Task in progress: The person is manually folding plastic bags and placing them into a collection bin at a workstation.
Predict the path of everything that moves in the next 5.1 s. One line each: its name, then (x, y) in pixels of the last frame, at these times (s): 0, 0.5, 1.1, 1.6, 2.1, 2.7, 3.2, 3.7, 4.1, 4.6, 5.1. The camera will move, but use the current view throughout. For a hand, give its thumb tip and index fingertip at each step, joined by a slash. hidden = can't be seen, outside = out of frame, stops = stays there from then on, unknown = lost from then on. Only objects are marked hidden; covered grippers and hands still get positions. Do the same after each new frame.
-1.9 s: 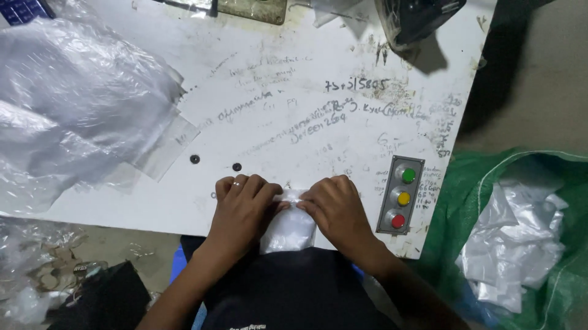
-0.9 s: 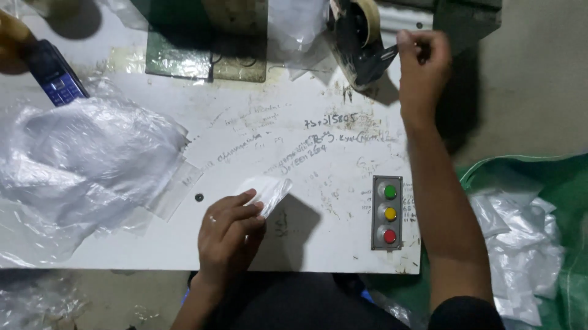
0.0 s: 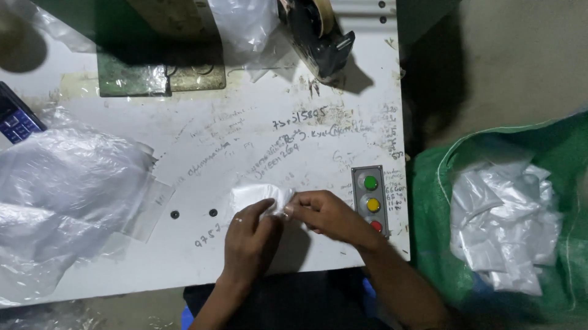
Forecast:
folded plastic bag packet: (262, 199) (279, 227) (521, 185) hidden hidden hidden hidden hidden hidden hidden hidden
stack of clear plastic bags: hidden hidden hidden hidden (239, 18) (239, 18) (239, 18) (239, 18) (239, 18) (245, 19) (290, 106)
stack of clear plastic bags: hidden hidden hidden hidden (26, 47) (26, 47) (26, 47) (26, 47) (26, 47) (45, 50) (63, 52)
left hand: (278, 219)/(274, 223) (270, 215)/(257, 198) (263, 222)/(259, 209) (261, 221)/(259, 208) (229, 119)/(230, 123) (233, 127)/(232, 128) (233, 127)/(232, 127) (201, 116)/(218, 123) (29, 59)/(70, 62) unknown
right hand: (286, 213)/(286, 224) (281, 208)/(298, 219) (514, 201)/(522, 212) (461, 172)/(463, 163) (248, 136)/(248, 133) (243, 144)/(242, 138) (241, 144)/(241, 139) (242, 145)/(240, 140) (265, 107)/(278, 89) outside (292, 122)/(331, 106)

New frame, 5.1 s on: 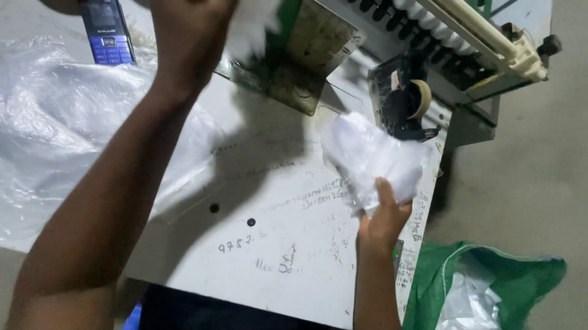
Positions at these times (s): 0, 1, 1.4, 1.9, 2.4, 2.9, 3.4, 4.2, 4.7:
stack of clear plastic bags: (372, 160) outside outside (304, 312) (342, 302) (357, 260) (355, 235) (334, 262) (319, 301)
stack of clear plastic bags: (246, 27) (292, 190) stops
single clear plastic bag: hidden hidden hidden hidden (191, 180) (191, 180) (207, 187) (289, 249) (268, 242)
left hand: (249, 9)/(231, 4) outside outside outside/(290, 320) outside/(302, 325) (217, 195)/(192, 192) (218, 202)/(212, 205) (290, 227)/(289, 243) (321, 279)/(320, 273)
right hand: (379, 177)/(404, 176) outside/(325, 329) outside outside/(306, 308) (342, 322)/(344, 290) (358, 279)/(368, 250) (354, 251)/(366, 226) (328, 272)/(331, 260) (339, 297)/(339, 266)

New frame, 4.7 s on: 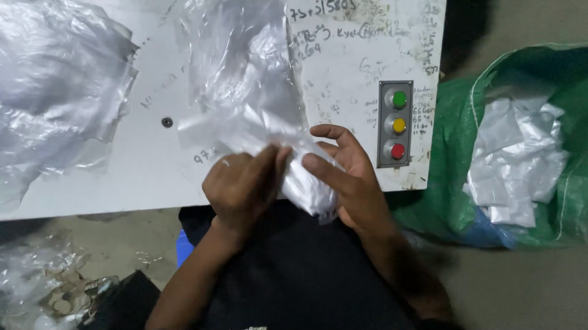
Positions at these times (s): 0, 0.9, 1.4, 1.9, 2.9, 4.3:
stack of clear plastic bags: (299, 174) (337, 124) (344, 147) (334, 149) (342, 151) (371, 115)
single clear plastic bag: (234, 136) (334, 112) (344, 151) (338, 156) (348, 157) (374, 116)
left hand: (284, 150)/(282, 145) (333, 116)/(341, 96) (342, 129)/(334, 123) (319, 120)/(318, 120) (330, 148)/(327, 147) (371, 115)/(365, 113)
right hand: (312, 162)/(311, 131) (349, 121)/(353, 107) (345, 152)/(356, 115) (336, 151)/(343, 129) (352, 136)/(355, 120) (379, 112)/(388, 113)

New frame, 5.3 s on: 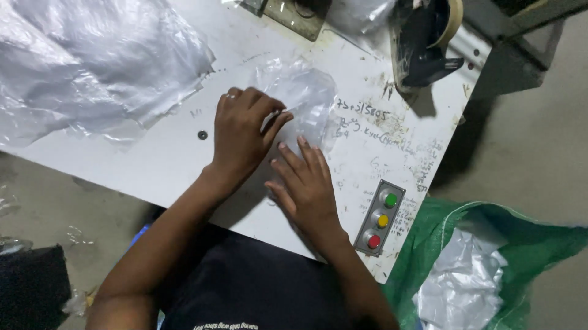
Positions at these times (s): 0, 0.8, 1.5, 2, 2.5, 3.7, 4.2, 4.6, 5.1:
stack of clear plastic bags: (294, 115) (303, 125) (279, 253) (289, 238) (310, 207) (324, 209) (315, 209) (256, 190) (250, 191)
single clear plastic bag: hidden hidden hidden hidden (148, 111) (190, 106) (195, 135) (257, 166) (272, 171)
left hand: (291, 112)/(280, 106) (294, 124)/(281, 112) (269, 219)/(247, 258) (279, 213)/(266, 183) (301, 198)/(304, 181) (189, 112)/(163, 111) (193, 118)/(189, 119) (259, 178)/(254, 170) (242, 150)/(253, 164)
right hand: (264, 183)/(270, 159) (271, 180)/(293, 149) (296, 243)/(288, 229) (307, 236)/(300, 219) (306, 218)/(308, 189) (315, 204)/(332, 186) (307, 208)/(323, 189) (289, 202)/(299, 180) (306, 210)/(306, 192)

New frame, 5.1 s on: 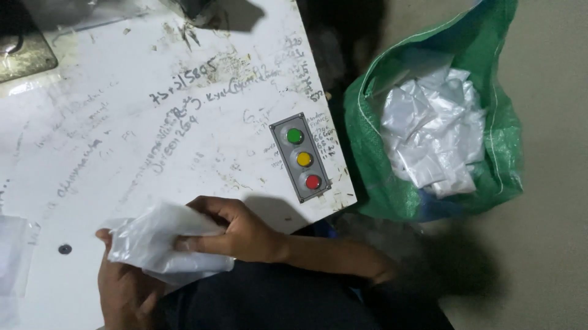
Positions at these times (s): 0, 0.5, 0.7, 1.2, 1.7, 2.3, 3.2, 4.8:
stack of clear plastic bags: (170, 243) (156, 237) (174, 229) (180, 218) (202, 181) (183, 164) (210, 217) (134, 213)
single clear plastic bag: (133, 238) (139, 244) (147, 217) (144, 209) (185, 185) (177, 164) (204, 217) (121, 217)
left hand: (103, 236)/(144, 225) (117, 230)/(131, 244) (158, 212)/(157, 228) (157, 208)/(161, 216) (204, 208)/(187, 194) (189, 193)/(162, 161) (202, 210)/(192, 204) (170, 243)/(167, 245)
right hand: (183, 250)/(179, 228) (186, 249)/(167, 224) (191, 232)/(182, 222) (192, 240)/(184, 229) (233, 176)/(222, 169) (162, 241)/(148, 203) (216, 226)/(204, 170) outside

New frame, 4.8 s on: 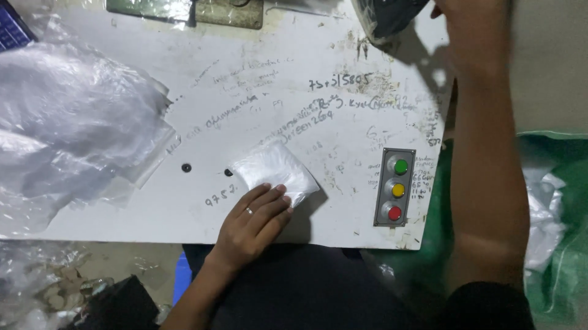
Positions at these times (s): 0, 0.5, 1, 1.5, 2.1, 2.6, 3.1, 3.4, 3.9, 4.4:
stack of clear plastic bags: (276, 172) (275, 170) (305, 197) (314, 220) hidden hidden hidden hidden hidden hidden
single clear plastic bag: (276, 172) (275, 170) (305, 197) (314, 220) hidden hidden hidden hidden hidden hidden
stack of clear plastic bags: hidden hidden hidden outside outside outside outside outside (341, 58) (403, 159)
stack of clear plastic bags: hidden hidden hidden hidden hidden outside outside outside outside (263, 137)
left hand: (290, 210)/(289, 211) (300, 202)/(297, 204) (297, 187)/(285, 175) (302, 208)/(292, 181) (302, 196)/(300, 183) (282, 141)/(283, 131) outside outside outside (250, 109)/(198, 66)
right hand: (464, 12)/(438, 3) (324, 179)/(328, 191) (315, 191)/(321, 205) (314, 218)/(313, 206) (480, 195)/(482, 187) (342, 148)/(341, 129) outside outside (356, 80)/(394, 67) (403, 179)/(438, 156)

